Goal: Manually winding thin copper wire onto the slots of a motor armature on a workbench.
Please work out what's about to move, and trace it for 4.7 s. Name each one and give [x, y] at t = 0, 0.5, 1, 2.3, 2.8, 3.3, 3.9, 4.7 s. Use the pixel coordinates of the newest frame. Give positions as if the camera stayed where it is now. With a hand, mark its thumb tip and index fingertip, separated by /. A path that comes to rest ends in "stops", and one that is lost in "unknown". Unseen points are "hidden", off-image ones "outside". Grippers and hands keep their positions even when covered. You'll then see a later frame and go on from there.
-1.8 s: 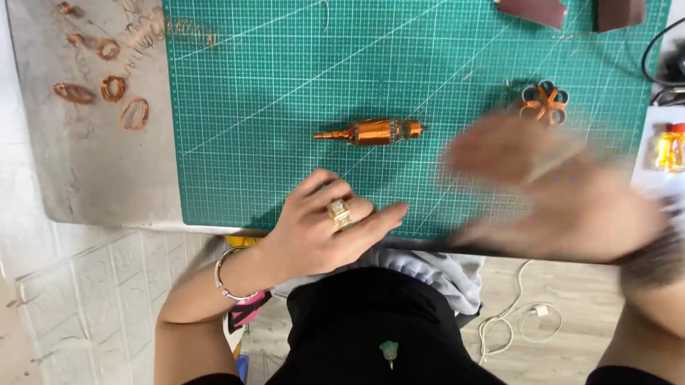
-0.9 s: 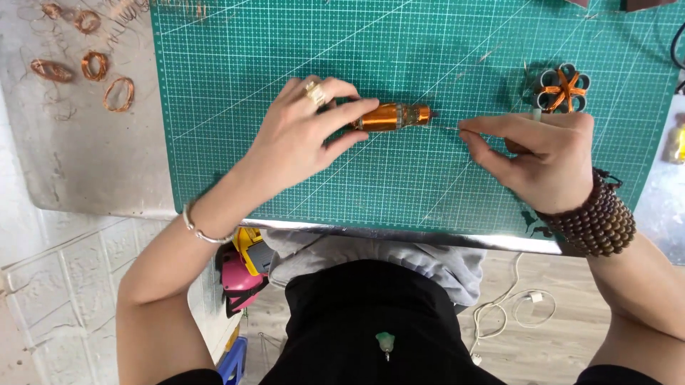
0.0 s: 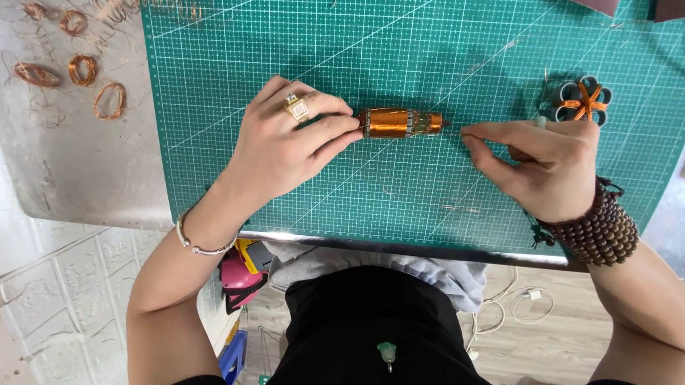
thin copper wire strand: [454, 133] [457, 132] [446, 129] [419, 130] [415, 127] [418, 124] [414, 126] [501, 122]
left hand: [361, 128]/[355, 121] [349, 111]/[356, 127] [363, 128]/[355, 123] [349, 125]/[352, 120] [352, 123]/[350, 119] [351, 126]/[350, 113] [353, 126]/[350, 113] [501, 127]/[500, 103]
right hand: [469, 141]/[470, 134] [470, 141]/[473, 134] [458, 139]/[460, 134] [433, 125]/[434, 132] [428, 118]/[432, 125] [427, 118]/[434, 119] [425, 122]/[432, 119] [502, 125]/[507, 123]

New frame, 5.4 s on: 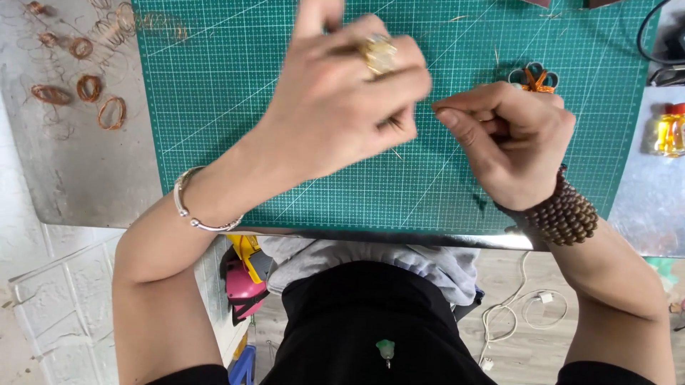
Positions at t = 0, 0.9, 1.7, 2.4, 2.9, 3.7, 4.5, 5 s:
thin copper wire strand: [429, 105] [430, 116] [397, 110] [389, 113] [379, 114] [393, 131] [398, 138] [393, 137]
left hand: [391, 72]/[395, 94] [402, 88]/[393, 113] [374, 95]/[340, 129] [279, 77]/[293, 71] [306, 120]/[309, 91] [307, 116]/[312, 103] stops
right hand: [438, 110]/[448, 111] [457, 115]/[462, 113] [414, 116]/[414, 111] [396, 116]/[402, 116] [387, 118]/[390, 112] [380, 113]/[389, 110] [382, 110]/[386, 116] [383, 115]/[389, 117]

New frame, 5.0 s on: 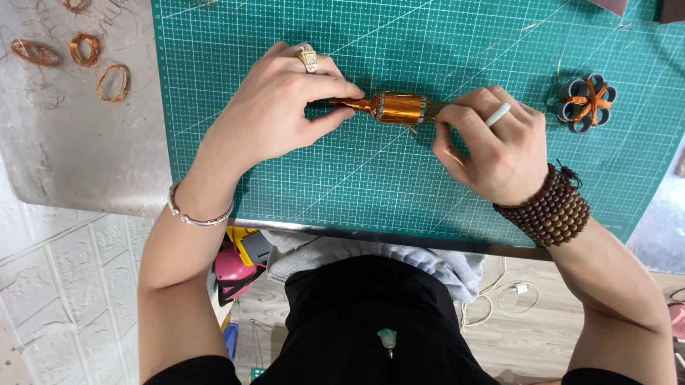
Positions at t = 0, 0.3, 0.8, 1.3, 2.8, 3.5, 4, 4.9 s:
copper-wound motor armature: [399, 108] [399, 106] [401, 105] [384, 111] [358, 106] [355, 114] [355, 115] [363, 121]
thin copper wire strand: [445, 141] [438, 141] [425, 116] [457, 117] [317, 119] [319, 119] [321, 119] [310, 125]
left hand: [350, 111]/[358, 97] [353, 112]/[360, 95] [377, 114]/[371, 104] [346, 125]/[341, 126] [295, 117]/[309, 127] [312, 142]/[303, 115] [315, 114]/[325, 115] [310, 126]/[320, 137]
right hand: [437, 116]/[444, 119] [430, 114]/[438, 115] [434, 113]/[437, 111] [486, 122]/[478, 109] [408, 133]/[406, 97] [410, 123]/[403, 109] [405, 126]/[397, 114] [411, 126]/[406, 114]

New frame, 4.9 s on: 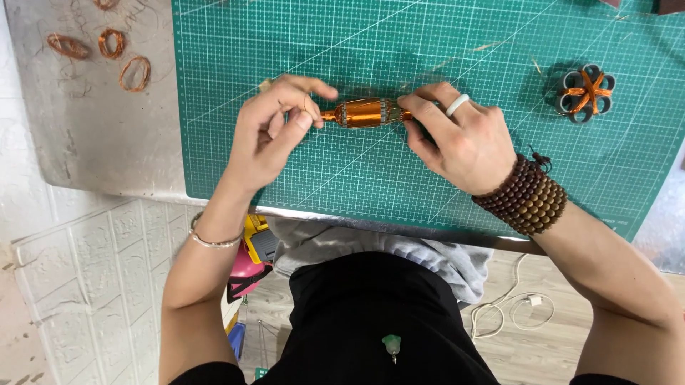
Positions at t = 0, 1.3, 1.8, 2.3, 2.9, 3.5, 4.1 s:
copper-wound motor armature: [363, 112] [364, 111] [370, 109] [424, 79] [427, 79] [429, 76] [429, 69]
thin copper wire strand: [310, 111] [289, 126] [251, 119] [269, 106] [309, 79] [390, 89] [394, 67]
left hand: [310, 112]/[319, 123] [182, 131]/[219, 152] outside unknown
right hand: [409, 117]/[404, 105] [403, 122]/[409, 115] [405, 122]/[421, 114] [460, 91]/[477, 75] [460, 93]/[479, 85] stops

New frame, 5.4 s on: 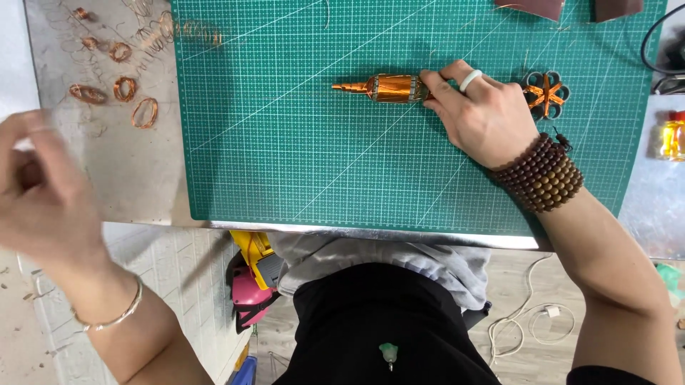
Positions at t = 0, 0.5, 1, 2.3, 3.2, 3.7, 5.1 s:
copper-wound motor armature: [393, 88] [391, 88] [392, 90] [392, 90] [392, 90] [392, 90] [395, 73]
thin copper wire strand: [246, 105] [309, 160] [422, 261] [407, 243] [399, 235] [496, 163] [431, 84]
right hand: [426, 95]/[426, 74] [424, 94]/[425, 74] [398, 273]/[390, 233] [414, 248]/[411, 237] [405, 249]/[401, 230] [526, 178]/[516, 191] [440, 86]/[442, 83]

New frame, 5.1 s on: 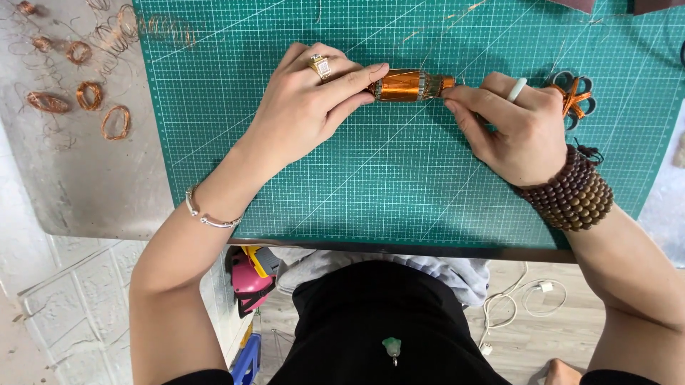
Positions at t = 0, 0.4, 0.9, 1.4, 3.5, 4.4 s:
thin copper wire strand: [439, 96] [433, 97] [428, 98] [428, 97] [265, 75] [369, 107]
left hand: [369, 93]/[383, 66] [370, 93]/[384, 70] [368, 94]/[383, 71] [367, 95]/[382, 72] outside [382, 118]/[341, 125]
right hand: [449, 100]/[450, 95] [433, 95]/[441, 89] [437, 88]/[439, 99] [434, 85]/[441, 99] [438, 97]/[446, 66] [438, 89]/[446, 72]

